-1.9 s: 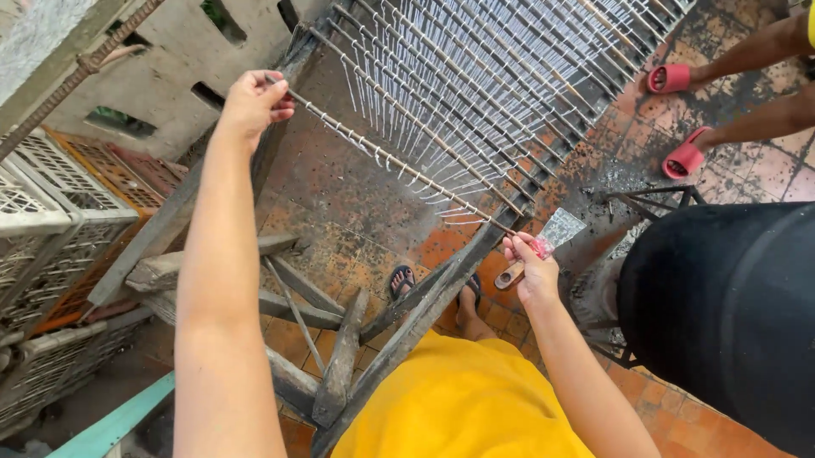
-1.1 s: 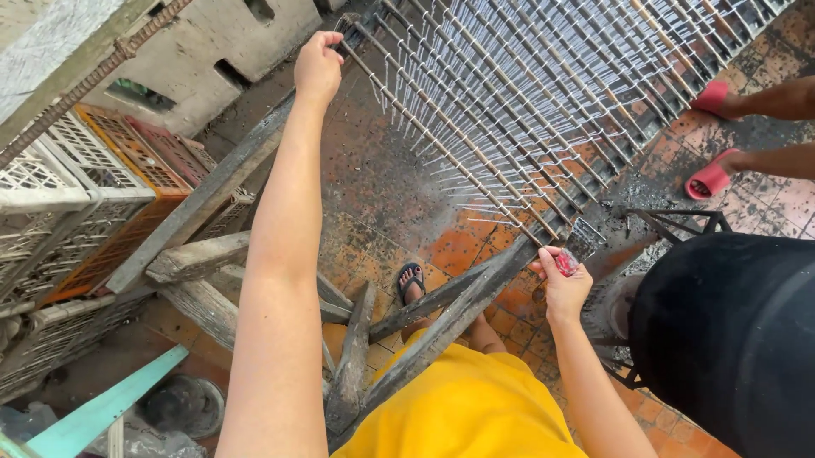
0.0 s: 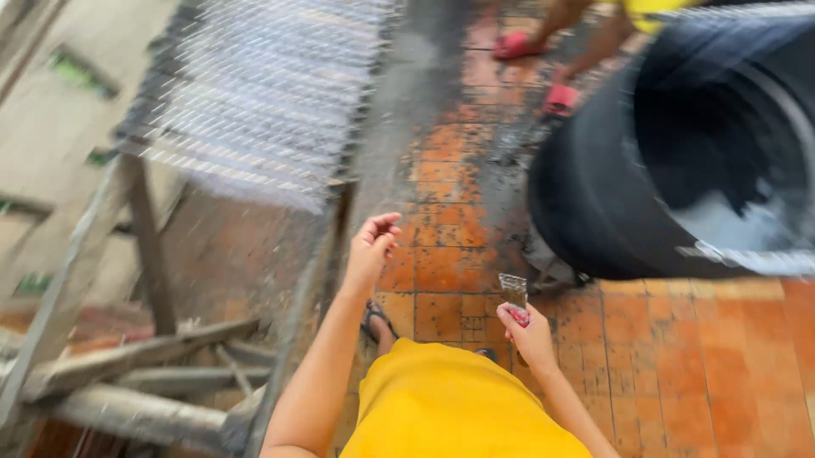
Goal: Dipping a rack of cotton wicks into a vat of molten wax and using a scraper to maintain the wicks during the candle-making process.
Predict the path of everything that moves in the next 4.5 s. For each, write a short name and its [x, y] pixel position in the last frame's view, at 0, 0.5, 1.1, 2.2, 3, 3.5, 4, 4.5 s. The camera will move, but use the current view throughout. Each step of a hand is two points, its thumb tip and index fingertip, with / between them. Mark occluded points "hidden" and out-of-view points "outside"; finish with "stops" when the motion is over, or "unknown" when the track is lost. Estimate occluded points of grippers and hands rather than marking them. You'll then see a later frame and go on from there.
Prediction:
dark brown rod with white wicks: [758, 258] outside outside [712, 140] [693, 146] [774, 92] outside outside
metal scraper with red and wooden handle: [517, 309] [789, 371] outside [743, 148] [733, 154] outside outside outside
left hand: [391, 239]/[395, 218] [797, 287]/[800, 281] [793, 199]/[781, 193] [675, 141]/[671, 140] [665, 147]/[660, 146] [748, 94]/[747, 91] outside outside
right hand: [500, 312]/[503, 310] [764, 356]/[763, 355] outside [739, 158]/[741, 141] [723, 166]/[722, 155] outside outside outside

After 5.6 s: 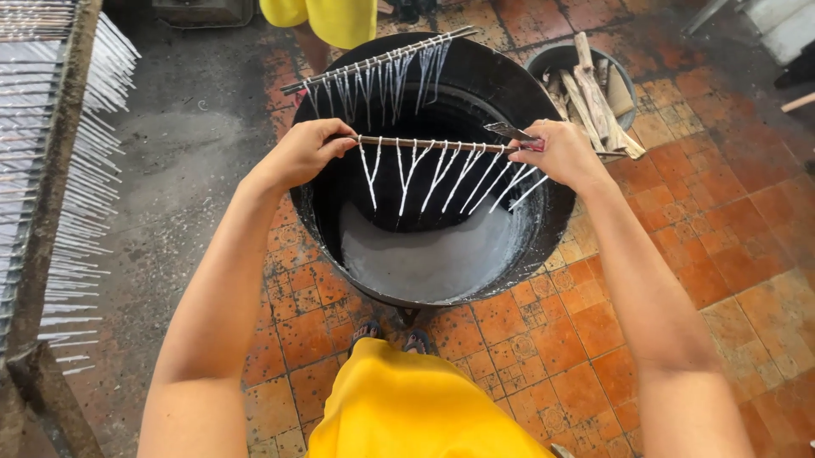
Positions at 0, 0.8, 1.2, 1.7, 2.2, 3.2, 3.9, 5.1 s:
dark brown rod with white wicks: [448, 145] [471, 142] [473, 137] [475, 131] [474, 114] [467, 110] [468, 108] [476, 122]
metal scraper with red and wooden handle: [526, 141] [599, 140] [624, 144] [564, 164] [516, 203] [487, 198] [486, 183] [519, 152]
left hand: [352, 141]/[358, 141] [352, 133]/[358, 136] [342, 134]/[348, 137] [326, 135]/[333, 141] [311, 124]/[319, 133] [303, 126]/[309, 134] [306, 137]/[314, 143] [318, 148]/[326, 153]
right hand: [513, 162]/[519, 151] [583, 156]/[584, 147] [596, 143]/[627, 136] [559, 171]/[564, 174] [515, 211]/[519, 214] [489, 205]/[492, 211] [482, 190]/[483, 190] [482, 155]/[497, 151]

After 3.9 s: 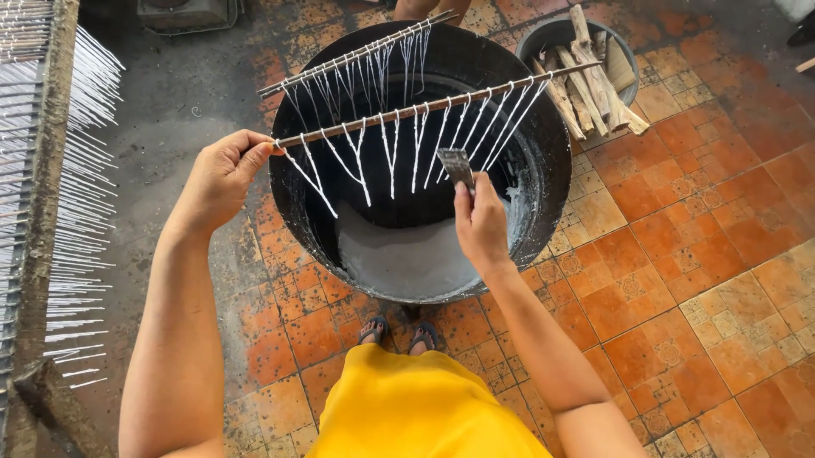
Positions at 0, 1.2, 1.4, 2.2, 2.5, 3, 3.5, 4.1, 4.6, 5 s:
dark brown rod with white wicks: [436, 104] [444, 119] [449, 123] [449, 113] [450, 105] [454, 106] [460, 104] stops
metal scraper with red and wooden handle: [463, 179] [490, 147] [464, 124] [446, 180] [435, 221] [430, 169] [426, 238] [393, 196] [407, 265] [408, 163]
left hand: [267, 148]/[278, 153] [279, 159]/[290, 163] [289, 160]/[301, 171] [285, 153]/[297, 162] [280, 150]/[294, 157] [286, 149]/[299, 155] [291, 154]/[304, 161] [298, 155]/[312, 162] stops
right hand: [459, 187]/[461, 187] [452, 153]/[468, 148] [443, 125]/[447, 123] [444, 187]/[453, 189] [437, 229]/[444, 226] [425, 180]/[433, 174] [431, 246]/[437, 240] [396, 206]/[398, 202] [415, 273]/[417, 261] [409, 176]/[412, 169]

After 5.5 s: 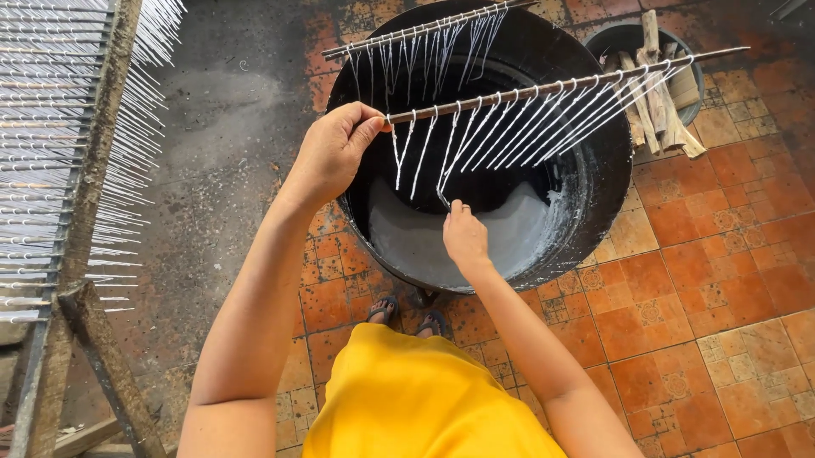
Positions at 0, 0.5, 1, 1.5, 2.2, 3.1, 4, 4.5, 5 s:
dark brown rod with white wicks: [560, 87] [559, 84] [564, 90] [575, 90] [582, 71] [105, 256] outside outside outside
metal scraper with red and wooden handle: [448, 205] [438, 190] [420, 210] [461, 195] [505, 234] [247, 347] outside outside outside
left hand: [379, 118]/[388, 128] [379, 119]/[388, 127] [386, 120]/[397, 131] [394, 122]/[404, 131] [385, 133]/[397, 139] outside outside outside outside
right hand: [449, 217]/[455, 213] [438, 201]/[438, 198] [423, 221]/[428, 219] [462, 204]/[463, 199] [497, 258]/[502, 248] [256, 357]/[262, 357] outside outside outside

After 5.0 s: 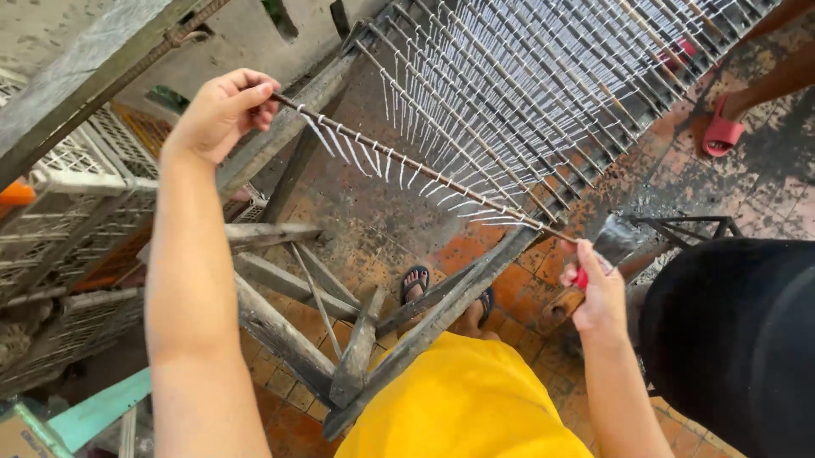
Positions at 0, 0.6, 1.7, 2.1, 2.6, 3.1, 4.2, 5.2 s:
dark brown rod with white wicks: [425, 170] [437, 161] [430, 148] stops
metal scraper with red and wooden handle: [587, 272] [539, 272] [432, 257] [366, 182] [377, 155] [377, 172] [346, 211] [672, 408]
left hand: [272, 94]/[276, 91] [344, 63]/[343, 63] [439, 283]/[444, 270] [371, 188]/[367, 183] [378, 162]/[375, 165] [383, 171]/[379, 166] [355, 218]/[348, 219] [669, 434]/[675, 399]
right hand: [578, 246]/[576, 246] [533, 249]/[534, 248] [435, 242]/[429, 241] [465, 229]/[483, 203] [473, 224]/[494, 202] [484, 221]/[498, 206] [505, 232]/[519, 224] outside/[668, 456]

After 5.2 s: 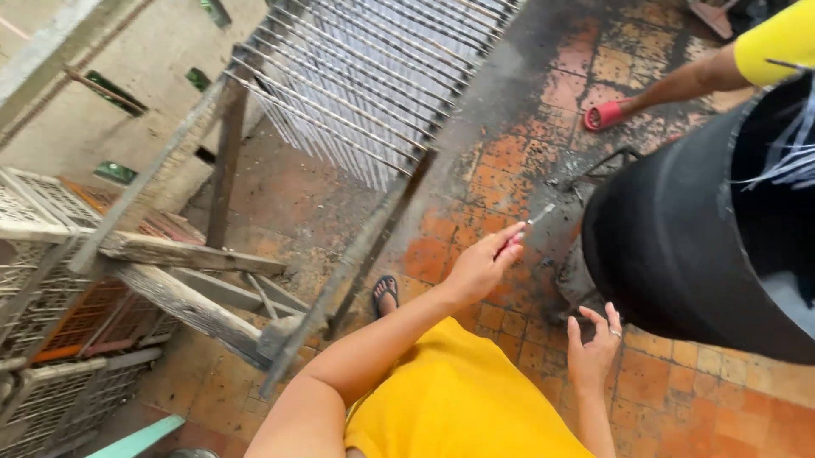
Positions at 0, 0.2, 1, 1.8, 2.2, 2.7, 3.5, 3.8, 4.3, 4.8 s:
metal scraper with red and wooden handle: [520, 229] [601, 279] [773, 284] [769, 258] [753, 232] [794, 234] outside outside outside outside
left hand: [519, 247]/[525, 225] [601, 295]/[606, 266] [788, 276]/[771, 296] [761, 271]/[779, 260] [763, 241]/[751, 223] [800, 231]/[800, 235] outside outside outside outside
right hand: [574, 321]/[580, 311] [639, 380]/[644, 372] [766, 299]/[805, 269] [761, 273]/[797, 254] [766, 250]/[782, 240] outside outside outside outside outside

